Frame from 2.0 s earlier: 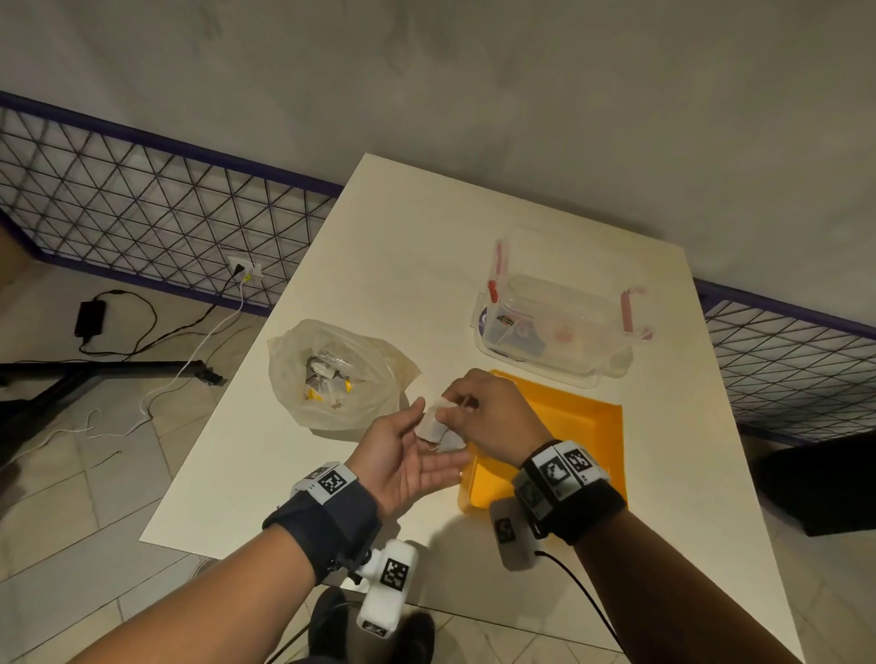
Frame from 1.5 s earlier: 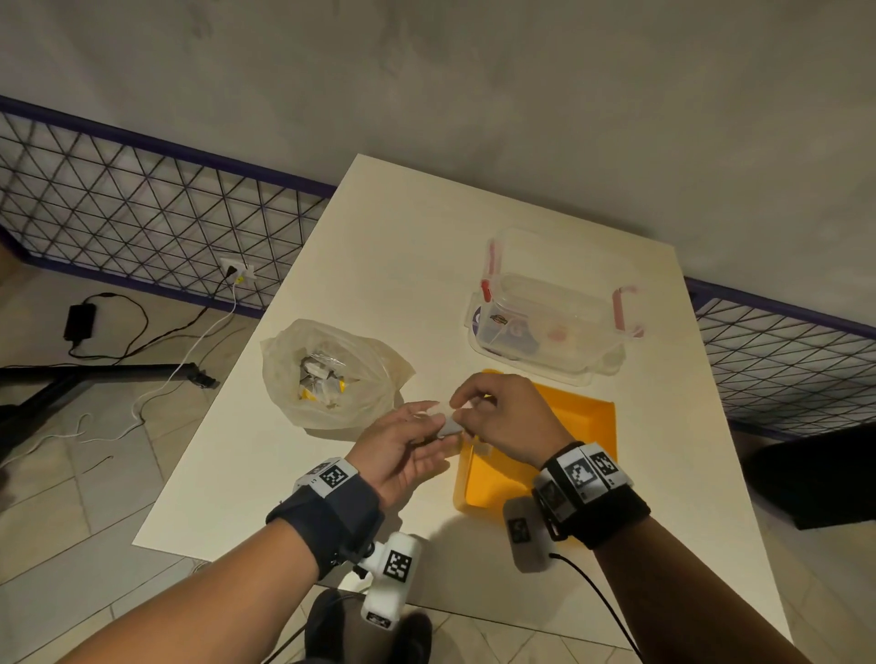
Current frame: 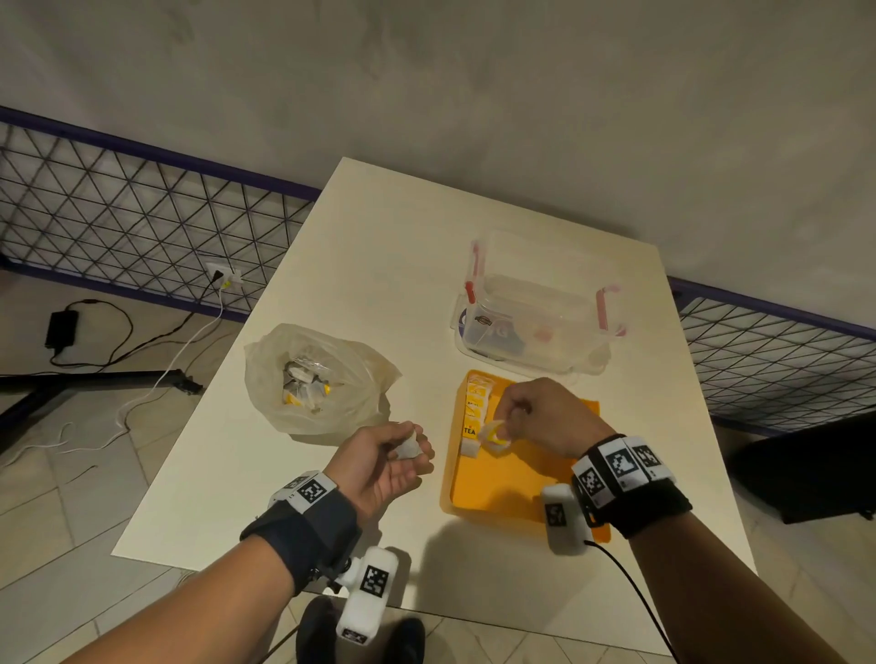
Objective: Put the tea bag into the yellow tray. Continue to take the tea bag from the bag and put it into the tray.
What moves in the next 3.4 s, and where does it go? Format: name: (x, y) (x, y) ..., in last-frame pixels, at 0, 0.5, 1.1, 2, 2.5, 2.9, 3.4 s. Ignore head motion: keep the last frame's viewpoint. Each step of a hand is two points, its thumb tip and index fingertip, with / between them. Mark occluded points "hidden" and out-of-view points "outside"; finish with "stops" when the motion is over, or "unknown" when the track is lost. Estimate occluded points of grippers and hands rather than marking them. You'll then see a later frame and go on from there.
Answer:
tea bag with yellow tag: (493, 437) (469, 457) (469, 449) (470, 447) (470, 447) hidden hidden
tea bag with yellow tag: (407, 445) (409, 446) (417, 442) (464, 400) (492, 452) (467, 471) (467, 461)
left hand: (417, 430)/(421, 434) (414, 432)/(426, 434) (411, 430)/(425, 433) (408, 448)/(418, 454) (343, 439)/(351, 443) (293, 379)/(305, 371) (272, 364)/(287, 351)
right hand: (501, 435)/(502, 429) (475, 442)/(480, 435) (473, 416)/(482, 409) (476, 397)/(476, 401) (504, 440)/(501, 439) (474, 453)/(468, 459) (478, 431)/(478, 432)

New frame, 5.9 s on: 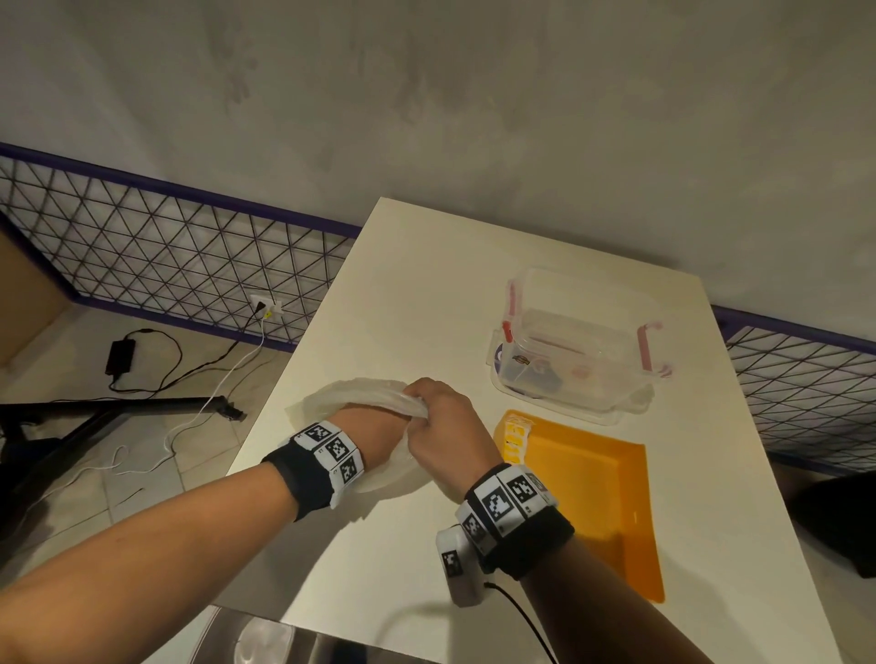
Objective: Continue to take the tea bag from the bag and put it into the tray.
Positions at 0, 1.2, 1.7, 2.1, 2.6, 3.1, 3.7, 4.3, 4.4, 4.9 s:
translucent plastic bag: (370, 411) (396, 414) stops
bunch of tea bags: hidden (406, 417) (424, 426) (434, 440) (439, 487) (439, 482) (431, 517) stops
tea bag with yellow tag: hidden (433, 406) (460, 402) (483, 413) (550, 463) (520, 532) (508, 525) stops
tea bag with yellow tag: hidden hidden hidden hidden hidden hidden hidden hidden (455, 514) (459, 540)
left hand: (391, 428)/(396, 416) (425, 394)/(438, 380) (452, 401)/(452, 388) (462, 420)/(468, 409) (469, 483)/(472, 473) (468, 474)/(471, 465) (460, 506)/(467, 497) (455, 481)/(466, 495) (459, 483)/(471, 491) (449, 513)/(458, 487)
right hand: (422, 424)/(400, 396) (436, 387)/(432, 369) (480, 394)/(489, 389) (518, 404)/(502, 397) (567, 453)/(556, 454) (528, 508)/(520, 508) (518, 496)/(508, 498) (503, 484)/(491, 478) (480, 499)/(474, 496) (472, 518)/(453, 502)

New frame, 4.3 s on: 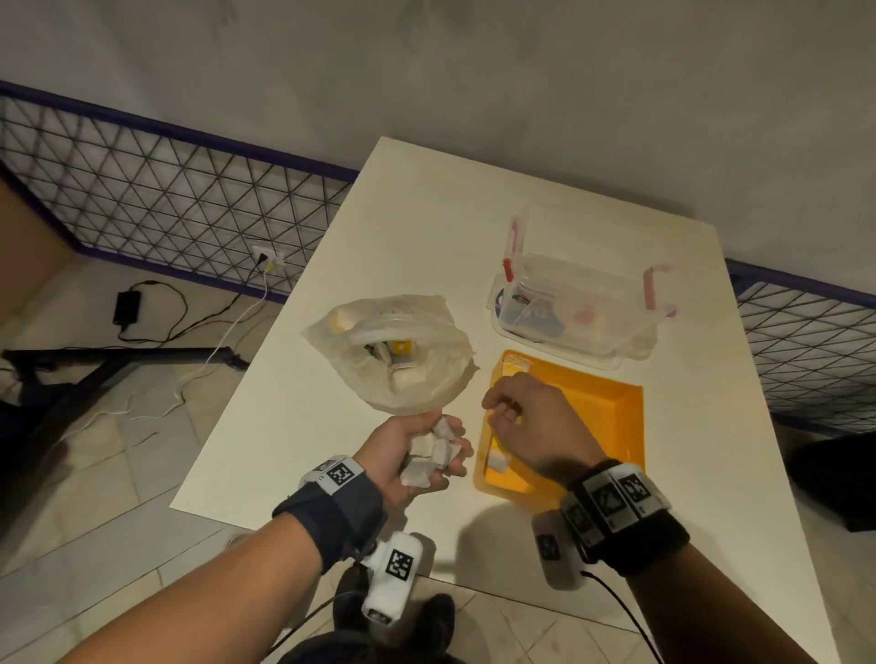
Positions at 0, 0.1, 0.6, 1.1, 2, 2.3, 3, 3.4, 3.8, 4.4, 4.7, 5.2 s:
bunch of tea bags: (428, 453) (432, 453) (427, 451) (422, 446) (407, 448) (409, 450) (414, 453) (432, 444) (437, 444) (429, 444) (436, 437) hidden
tea bag with yellow tag: hidden (448, 443) (451, 467) (443, 458) (511, 394) (523, 424) (497, 471) stops
tea bag with yellow tag: hidden hidden hidden hidden hidden hidden hidden hidden hidden (460, 419) (458, 414) (494, 421)
left hand: (449, 413)/(460, 427) (453, 415)/(465, 424) (443, 443)/(452, 420) (449, 451)/(447, 420) (441, 431)/(433, 426) (441, 432)/(436, 430) (442, 422)/(442, 431) (446, 399)/(475, 424) (438, 379)/(472, 411) (456, 409)/(461, 406) (466, 426)/(464, 410) (448, 392)/(463, 404)
right hand: (497, 417)/(486, 410) (474, 430)/(468, 426) (465, 447)/(447, 432) (479, 431)/(451, 426) (535, 385)/(527, 383) (537, 412)/(529, 411) (498, 447)/(497, 442) (486, 408)/(484, 403) (426, 451)/(444, 420) (485, 407)/(472, 405) (473, 408)/(471, 411) (507, 412)/(498, 403)

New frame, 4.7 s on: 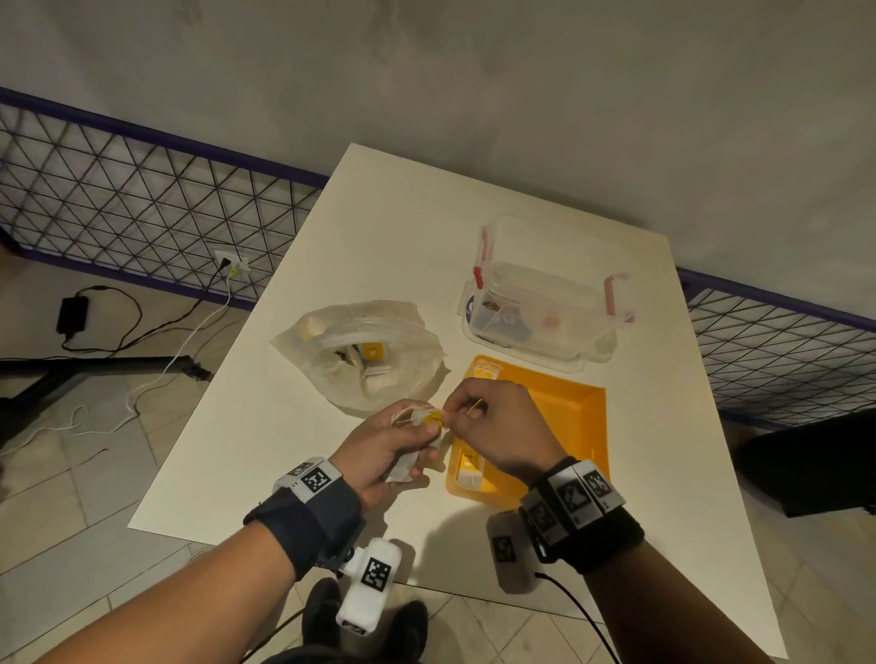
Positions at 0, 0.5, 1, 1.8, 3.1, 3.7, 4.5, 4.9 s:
tea bag with yellow tag: (433, 419) (467, 425) (535, 374) (510, 400) (510, 380) stops
tea bag with yellow tag: hidden (416, 391) (414, 396) (417, 412) (429, 407) (449, 401) (515, 445) (505, 406)
tea bag with yellow tag: hidden (399, 456) (393, 457) (393, 469) (401, 466) (406, 466) (393, 481) (390, 483)
left hand: (440, 430)/(437, 415) (422, 398)/(436, 409) (421, 405)/(429, 414) (422, 423)/(434, 429) (434, 418)/(439, 430) (443, 418)/(446, 424) (426, 436)/(435, 441) (423, 441)/(431, 447)
right hand: (447, 413)/(445, 415) (479, 415)/(471, 408) (559, 376)/(546, 382) (531, 393)/(519, 400) (515, 362)/(529, 367) (468, 382)/(463, 386) (528, 431)/(524, 433) (524, 391)/(518, 400)

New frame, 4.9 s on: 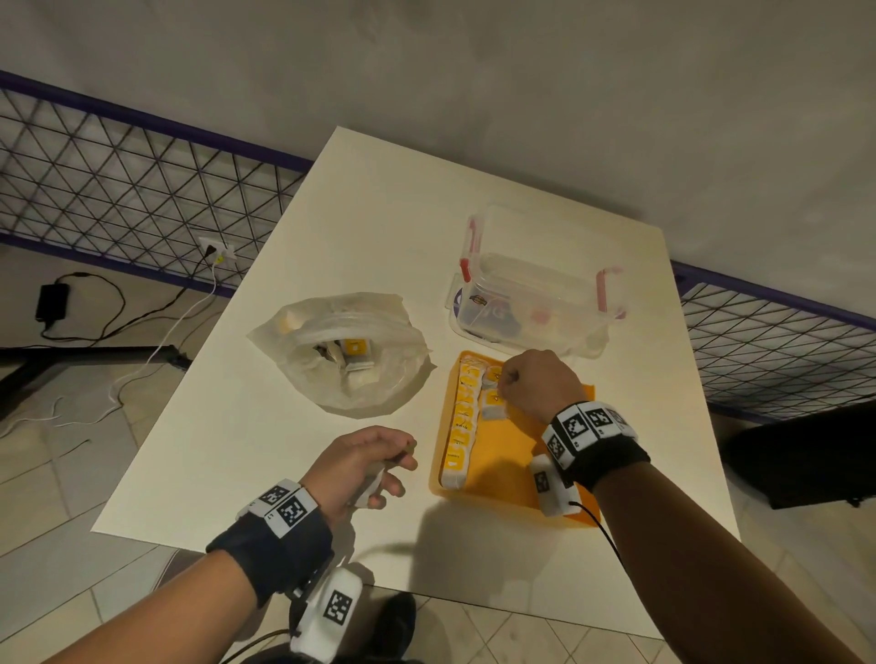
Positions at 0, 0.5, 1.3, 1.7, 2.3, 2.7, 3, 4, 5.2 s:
tea bag with yellow tag: (370, 485) (368, 481) (379, 468) (384, 450) (501, 371) (494, 450) (483, 461) (489, 400) hidden
left hand: (404, 441)/(413, 446) (392, 422)/(411, 444) (391, 410)/(415, 425) (393, 449)/(389, 447) (384, 446)/(401, 455) (386, 450)/(400, 456) (385, 451)/(398, 455) (384, 451)/(397, 455) (343, 383)/(363, 348)
right hand: (511, 388)/(504, 398) (517, 374)/(509, 382) (401, 437)/(399, 451) (412, 431)/(388, 426) (530, 358)/(518, 360) (521, 425)/(508, 438) (510, 442)/(500, 449) (504, 381)/(504, 385) (378, 364)/(359, 346)

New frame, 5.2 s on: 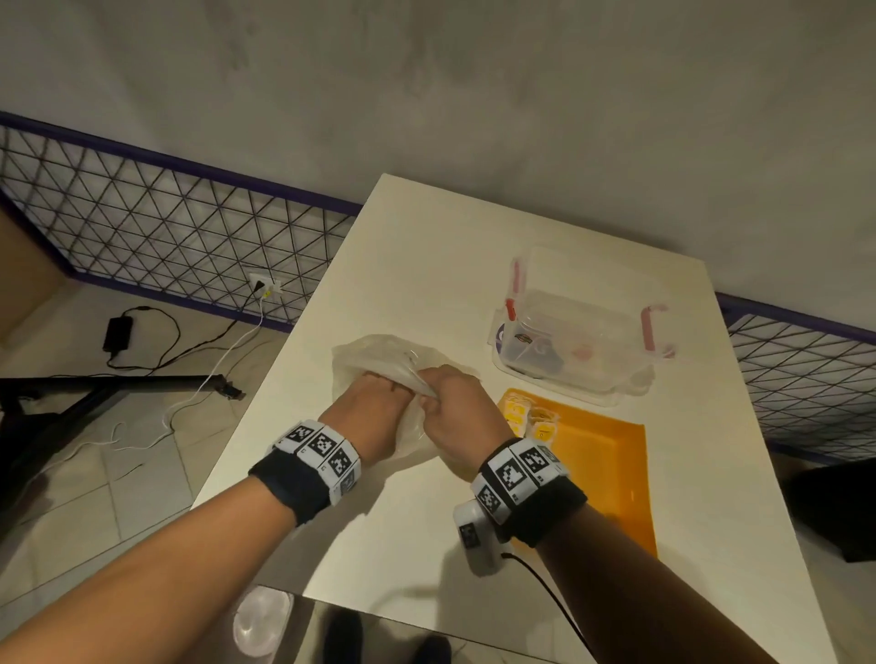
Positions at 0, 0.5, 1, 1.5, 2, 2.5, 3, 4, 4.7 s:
bunch of tea bags: hidden hidden hidden hidden (384, 373) (355, 352) (377, 403) (400, 444) (442, 496)
tea bag with yellow tag: hidden hidden hidden hidden hidden (380, 347) (413, 389) (496, 413) (592, 433)
right hand: (429, 402)/(410, 384) (428, 399)/(413, 380) (422, 396)/(404, 372) (429, 378)/(412, 356) (424, 361)/(414, 340) (426, 357)/(419, 336) (414, 389)/(410, 360) (520, 392)/(517, 375) (612, 429)/(603, 427)

